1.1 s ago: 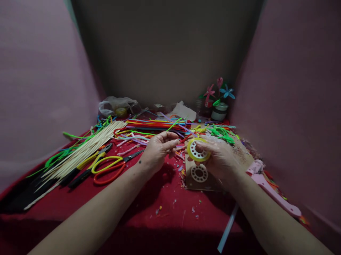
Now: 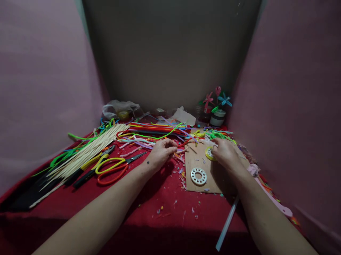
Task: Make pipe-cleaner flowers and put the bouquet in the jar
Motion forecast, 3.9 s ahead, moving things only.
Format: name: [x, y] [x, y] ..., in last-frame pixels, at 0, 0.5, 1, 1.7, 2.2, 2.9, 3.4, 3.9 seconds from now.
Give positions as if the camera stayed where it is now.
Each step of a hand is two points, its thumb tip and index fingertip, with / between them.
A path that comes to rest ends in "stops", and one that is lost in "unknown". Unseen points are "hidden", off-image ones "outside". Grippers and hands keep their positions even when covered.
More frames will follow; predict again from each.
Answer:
left hand: [179, 149]/[177, 147] [159, 141]/[161, 143] [166, 133]/[166, 123] [162, 134]/[168, 129] [162, 136]/[164, 126] [157, 134]/[158, 133] [157, 130]/[158, 130] [155, 136]/[157, 137]
right hand: [216, 147]/[211, 142] [200, 143]/[196, 142] [196, 136]/[193, 136] [189, 128]/[187, 129] [184, 136]/[180, 136] [185, 149]/[185, 152] [186, 151]/[184, 154] [186, 147]/[182, 148]

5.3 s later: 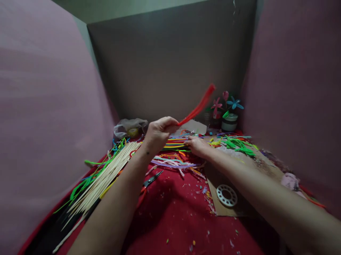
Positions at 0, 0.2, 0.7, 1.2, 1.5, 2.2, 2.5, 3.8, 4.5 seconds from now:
red pipe cleaner: [193, 113] [194, 129] [194, 146] [198, 147] [202, 153] [199, 160] [200, 154] [192, 151] [191, 153]
left hand: [175, 126]/[175, 125] [181, 136]/[183, 137] [179, 147]/[179, 149] [191, 157]/[190, 148] [202, 153]/[201, 151] [206, 158]/[205, 164] [209, 162]/[206, 169] [199, 153]/[195, 161] [199, 154]/[193, 159]
right hand: [189, 146]/[185, 147] [188, 146]/[184, 140] [201, 149]/[202, 152] [217, 142]/[220, 144] [208, 150]/[210, 152] [203, 174]/[204, 182] [202, 171]/[202, 179] [200, 161]/[196, 171] [199, 161]/[199, 170]

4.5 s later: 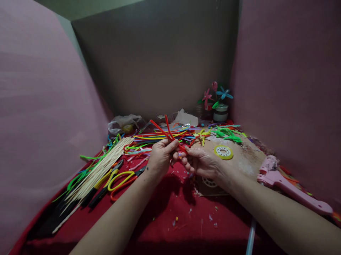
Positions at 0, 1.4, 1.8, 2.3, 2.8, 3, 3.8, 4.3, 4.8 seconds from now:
red pipe cleaner: [175, 142] [176, 146] [177, 146] [179, 151] [179, 154] [179, 153] [181, 149] [178, 147] [179, 146]
left hand: [180, 141]/[177, 147] [182, 145]/[176, 147] [183, 145]/[177, 152] [181, 152]/[187, 154] [182, 159]/[175, 164] [181, 154]/[177, 157] [182, 154]/[179, 161] [180, 150]/[177, 157] [181, 155]/[177, 162]
right hand: [183, 149]/[182, 156] [181, 155]/[178, 161] [183, 156]/[184, 161] [187, 157]/[189, 161] [183, 161]/[184, 169] [183, 157]/[184, 165] [182, 158]/[182, 167] [181, 155]/[183, 160] [182, 152]/[176, 150]

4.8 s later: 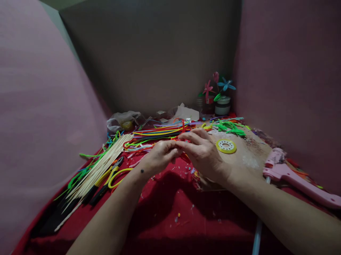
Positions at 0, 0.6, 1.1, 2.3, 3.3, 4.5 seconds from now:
red pipe cleaner: [178, 141] [182, 149] [182, 152] [186, 146] [187, 145] [189, 145]
left hand: [181, 150]/[178, 157] [183, 147]/[180, 151] [185, 146]/[181, 149] [188, 152]/[184, 156] [187, 152]/[186, 153] [189, 155]/[189, 157]
right hand: [182, 147]/[176, 145] [181, 153]/[184, 158] [183, 151]/[184, 157] [187, 142]/[192, 146] [188, 151]/[192, 154] [189, 149]/[193, 152]

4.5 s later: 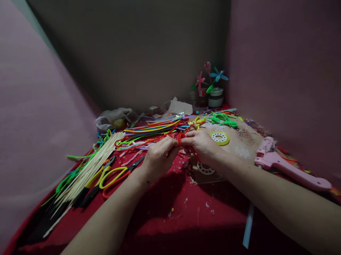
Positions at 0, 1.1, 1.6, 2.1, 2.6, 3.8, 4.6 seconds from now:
red pipe cleaner: [180, 140] [178, 135] [179, 139] [174, 135] [172, 135] [175, 137] [177, 136]
left hand: [180, 149]/[180, 151] [183, 146]/[174, 138] [181, 150]/[179, 143] [174, 140]/[171, 141] [173, 142]/[171, 142] [176, 146]/[175, 145] [179, 144]/[179, 141]
right hand: [180, 144]/[184, 146] [177, 137]/[181, 141] [177, 139]/[182, 140] [175, 142]/[180, 148] [178, 135]/[181, 134] [175, 141]/[175, 140] [174, 138]/[179, 144]

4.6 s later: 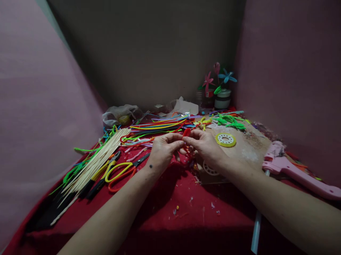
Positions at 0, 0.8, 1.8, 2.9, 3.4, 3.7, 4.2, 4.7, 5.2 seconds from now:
red pipe cleaner: [185, 135] [187, 137] [185, 138] [180, 145] [182, 144] [181, 141] stops
left hand: [187, 142]/[186, 140] [189, 144]/[186, 146] [187, 145]/[183, 148] [181, 140]/[179, 142] [182, 141]/[182, 145] [184, 142]/[180, 147] [186, 141]/[181, 146] [185, 144]/[183, 141] [181, 146]/[182, 146]
right hand: [182, 137]/[186, 142] [185, 135]/[186, 137] [185, 135]/[187, 139] [179, 150]/[180, 157] [181, 152]/[182, 157] [182, 149]/[180, 155] [180, 149]/[181, 153] [181, 148]/[183, 149] [184, 146]/[183, 146]

